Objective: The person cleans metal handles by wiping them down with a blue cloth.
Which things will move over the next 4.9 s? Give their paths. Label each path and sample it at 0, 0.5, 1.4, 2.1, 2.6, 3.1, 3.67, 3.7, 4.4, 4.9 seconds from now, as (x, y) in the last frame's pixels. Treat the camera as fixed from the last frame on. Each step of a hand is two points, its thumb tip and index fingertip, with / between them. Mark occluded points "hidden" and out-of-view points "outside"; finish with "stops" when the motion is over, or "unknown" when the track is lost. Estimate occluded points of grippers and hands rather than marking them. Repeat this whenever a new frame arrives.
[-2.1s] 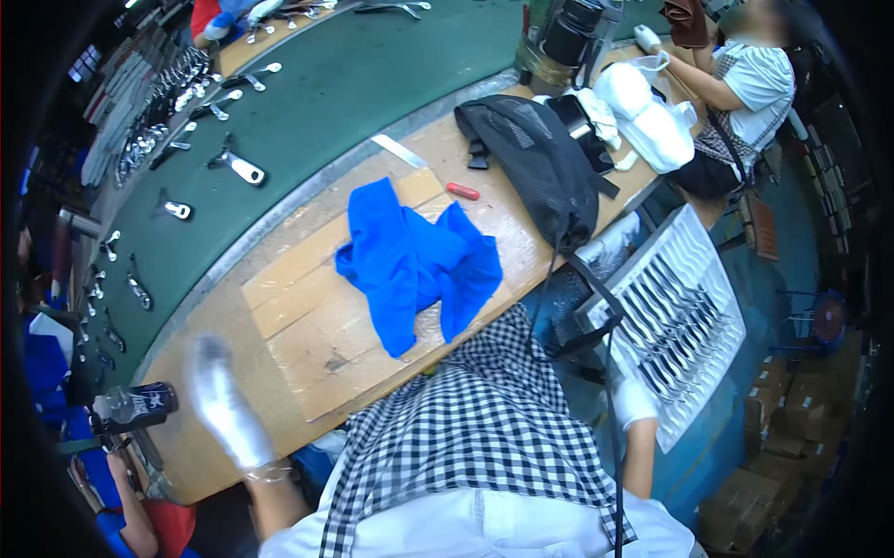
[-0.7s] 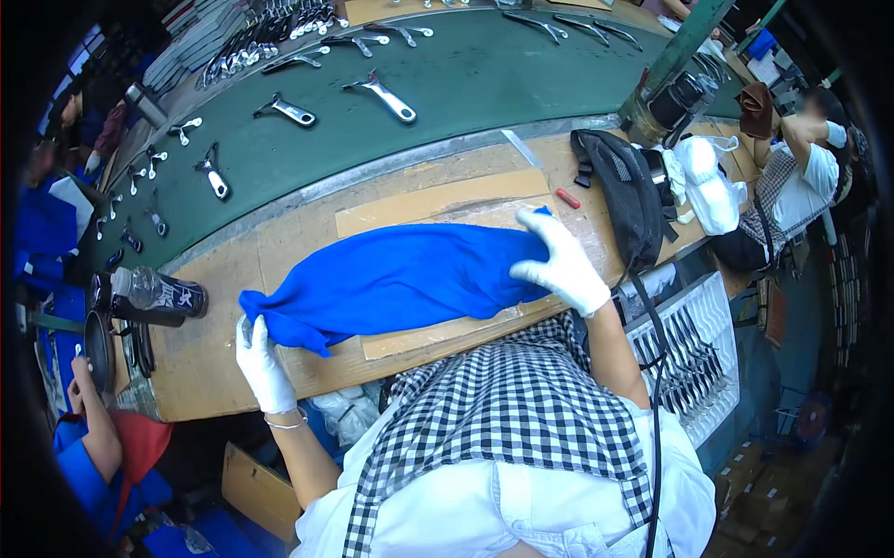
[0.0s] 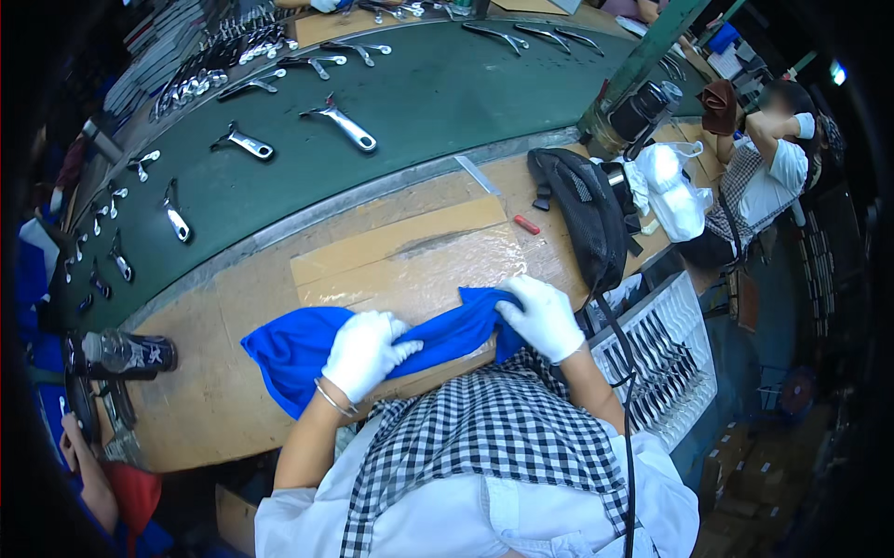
blue cloth: (398, 342) (381, 334) (384, 325) (606, 257) (553, 287) (568, 271) (563, 268) (562, 268) (535, 269) (537, 263)
forked metal handle: (344, 124) (344, 124) (344, 124) (344, 124) (372, 118) (405, 297) (406, 297) (407, 294) (412, 296) (414, 294)
left hand: (421, 344)/(402, 334) (383, 326)/(367, 320) (380, 320)/(365, 312) (410, 121)/(402, 105) (405, 145)/(388, 142) (361, 322)/(348, 297) (386, 340)/(374, 317) (396, 347)/(375, 316) (409, 360)/(376, 307) (423, 328)/(396, 306)
right hand: (501, 303)/(505, 291) (459, 261)/(464, 244) (541, 177)/(547, 146) (668, 169)/(632, 144) (458, 277)/(461, 250) (462, 261)/(465, 239) (460, 289)/(456, 271) (457, 286)/(455, 268) (429, 328)/(441, 315) (399, 280)/(414, 274)

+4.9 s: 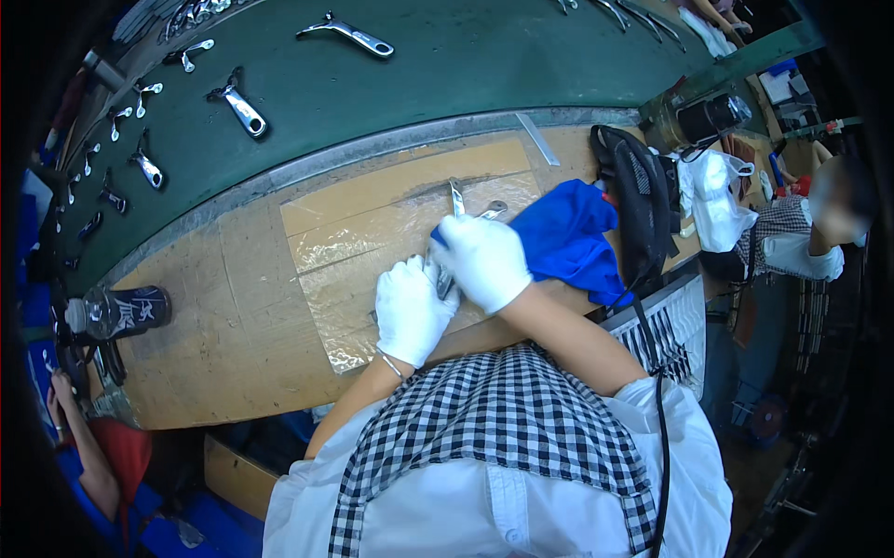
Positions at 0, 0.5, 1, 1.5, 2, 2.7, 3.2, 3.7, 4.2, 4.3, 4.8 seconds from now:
blue cloth: (570, 237) (570, 211) (581, 226) (579, 236) (594, 235) (569, 235) (578, 238) (595, 243) (593, 235) (590, 241) (584, 238)
forked metal handle: (453, 251) (452, 246) (447, 241) (436, 267) (445, 254) (421, 270) (423, 262) (431, 261) (433, 264) (435, 263) (487, 74)
left hand: (458, 289)/(434, 262) (452, 287)/(432, 245) (451, 278)/(430, 241) (453, 216)/(439, 231) (456, 251)/(438, 222) (436, 270)/(438, 271) (439, 274)/(438, 277) (434, 280)/(414, 266) (430, 280)/(412, 275) (431, 280)/(413, 274) (497, 74)/(462, 44)
right hand: (445, 237)/(462, 233) (433, 186)/(451, 186) (458, 179)/(478, 180) (467, 227)/(482, 224) (502, 205)/(515, 208) (452, 239)/(444, 227) (477, 256)/(470, 246) (520, 219)/(522, 207) (508, 230)/(504, 217) (490, 247)/(477, 226) (499, 233)/(506, 220)

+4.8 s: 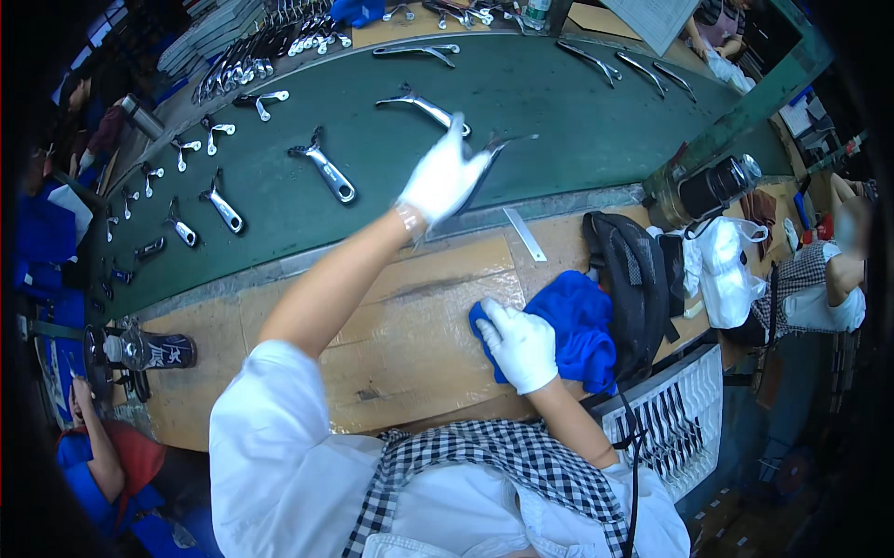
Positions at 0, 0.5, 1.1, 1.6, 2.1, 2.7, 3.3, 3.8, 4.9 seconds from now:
blue cloth: (570, 328) (607, 351) (565, 338) (548, 338) (550, 335) (574, 348) (573, 343) (577, 343) (528, 358)
forked metal handle: (483, 162) (559, 152) stops
forked metal handle: (426, 109) (447, 206) (450, 360) (445, 369) (441, 371) (444, 352) (437, 357) (420, 363) (412, 363)
left hand: (488, 165)/(458, 132) (463, 260)/(450, 246) (409, 376)/(416, 363) (454, 393)/(436, 357) (448, 389)/(432, 350) (452, 374)/(433, 334) (449, 295)/(432, 305) (420, 380)/(428, 359) (409, 374)/(394, 367)
right hand: (487, 323)/(494, 310) (639, 346)/(634, 317) (502, 335)/(519, 320) (431, 297)/(443, 298) (423, 307)/(437, 307) (465, 328)/(481, 322) (480, 308)/(496, 307) (489, 354)/(484, 329) (443, 360)/(443, 344)

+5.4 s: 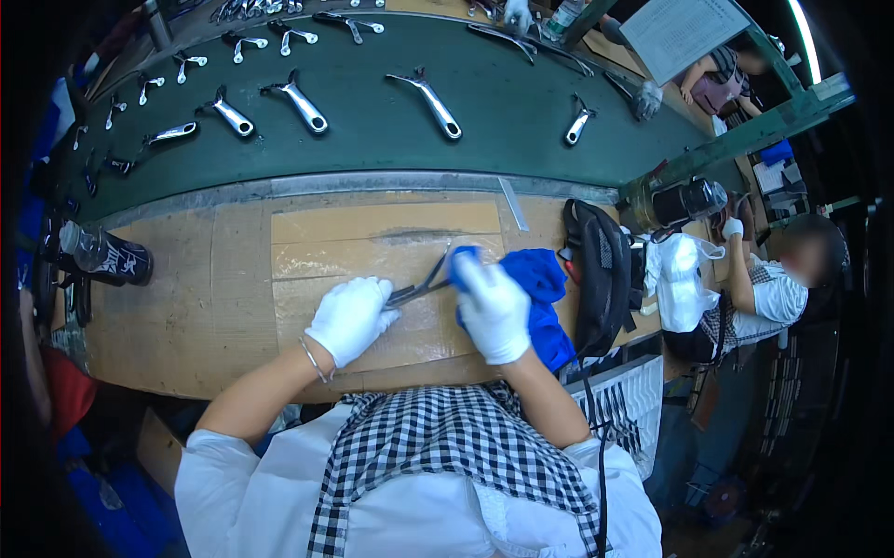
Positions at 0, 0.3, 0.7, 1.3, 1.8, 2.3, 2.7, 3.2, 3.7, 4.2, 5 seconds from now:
blue cloth: (534, 296) (539, 292) (541, 295) (524, 296) (526, 279) (534, 287) (536, 291) (531, 293) (506, 297) (526, 291) (521, 296)
forked metal handle: (409, 293) (480, 146) (526, 128) stops
forked metal handle: (433, 105) (433, 105) (441, 143) (409, 311) (418, 306) (419, 305) (418, 309) (392, 295) (400, 293) (392, 282) (387, 281)
left hand: (397, 312)/(381, 297) (483, 127)/(466, 106) (452, 178)/(438, 167) (419, 349)/(401, 304) (415, 346)/(400, 304) (409, 339)/(396, 304) (405, 324)/(397, 287) (381, 301)/(399, 298) (392, 301)/(392, 305) (378, 295)/(356, 288) (383, 293)/(364, 281)
right hand: (468, 290)/(463, 261) (483, 291)/(489, 266) (486, 274)/(488, 258) (430, 279)/(447, 267) (431, 215)/(443, 220) (449, 225)/(462, 231) (463, 313)/(476, 293) (450, 277)/(452, 249) (404, 284)/(394, 262) (444, 262)/(448, 245) (464, 249)/(453, 230)

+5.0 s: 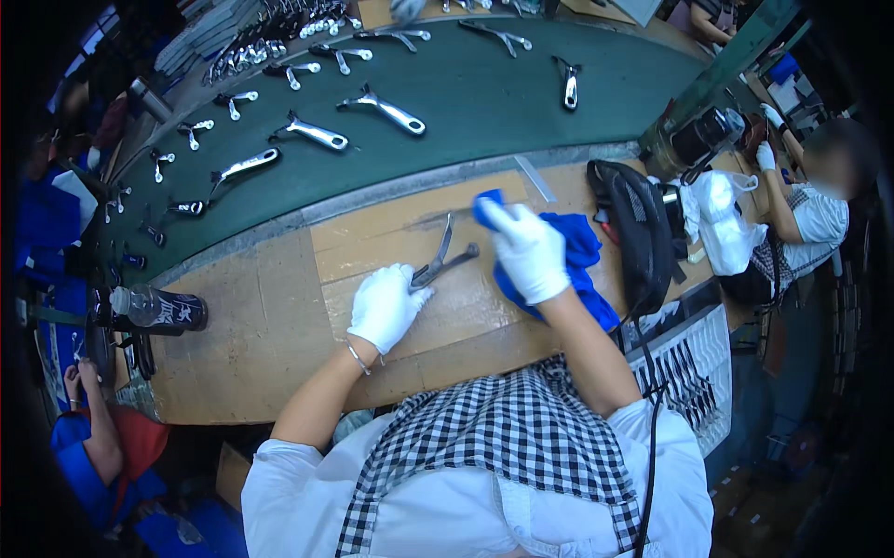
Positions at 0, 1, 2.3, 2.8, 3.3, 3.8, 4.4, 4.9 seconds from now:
blue cloth: (570, 265) (578, 267) (577, 267) (576, 271) (554, 250) (566, 251) (578, 266) (578, 269)
forked metal handle: (427, 272) (546, 114) stops
forked metal handle: (387, 112) (454, 272) (457, 277) (461, 282) (459, 292) (454, 295) (445, 295) (445, 297)
left hand: (432, 289)/(412, 281) (455, 298)/(455, 277) (336, 258)/(316, 235) (468, 324)/(445, 274) (458, 319)/(447, 286) (443, 306)/(441, 284) (447, 301)/(436, 269) (413, 274)/(420, 264)
right hand: (504, 228)/(488, 212) (508, 251)/(515, 235) (511, 254)/(515, 239) (513, 241)/(526, 234) (442, 210)/(454, 209) (458, 207)/(473, 210) (498, 273)/(516, 265) (503, 277)/(520, 266)

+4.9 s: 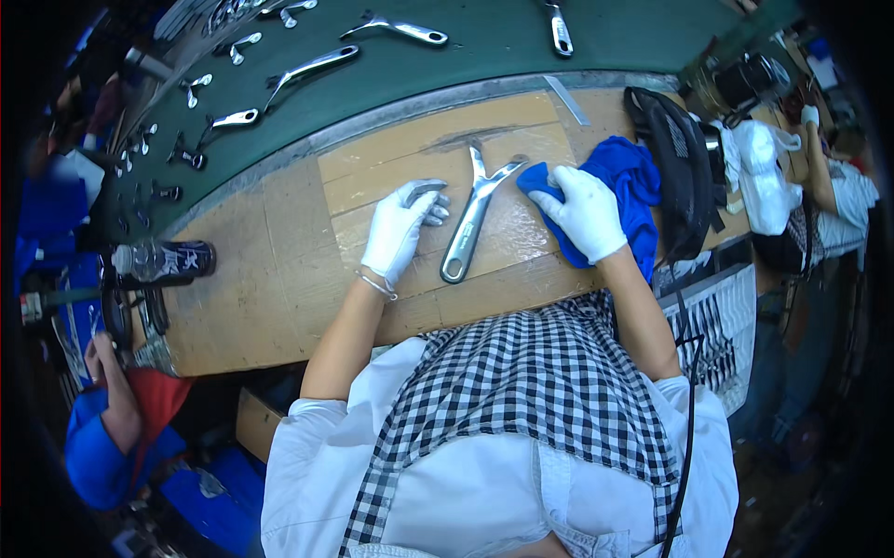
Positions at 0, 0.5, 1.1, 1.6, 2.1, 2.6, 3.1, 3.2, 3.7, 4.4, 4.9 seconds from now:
forked metal handle: (471, 219) (462, 219) (455, 216) (465, 204) (471, 214) (480, 100) (530, 15) stops
forked metal handle: (401, 29) (401, 29) (401, 29) (401, 29) (401, 29) (401, 29) (456, 54) (483, 133) (478, 218) (495, 205) (494, 205)
left hand: (435, 193)/(443, 182) (473, 230)/(485, 218) (472, 227)/(476, 231) (473, 225)/(466, 230) (470, 231)/(453, 221) (500, 100)/(482, 90) (492, 98)/(474, 87) (500, 200)/(489, 177) (480, 244)/(468, 215) (498, 257)/(474, 207) (497, 258)/(471, 207)
right hand: (535, 198)/(554, 188) (541, 196)/(534, 167) (508, 217)/(492, 203) (516, 199)/(512, 189) (537, 182)/(527, 168) (556, 183)/(557, 164) (547, 191)/(549, 173) (549, 188)/(552, 173) (540, 167)/(553, 157) (475, 133)/(489, 135) (504, 139)/(519, 142)

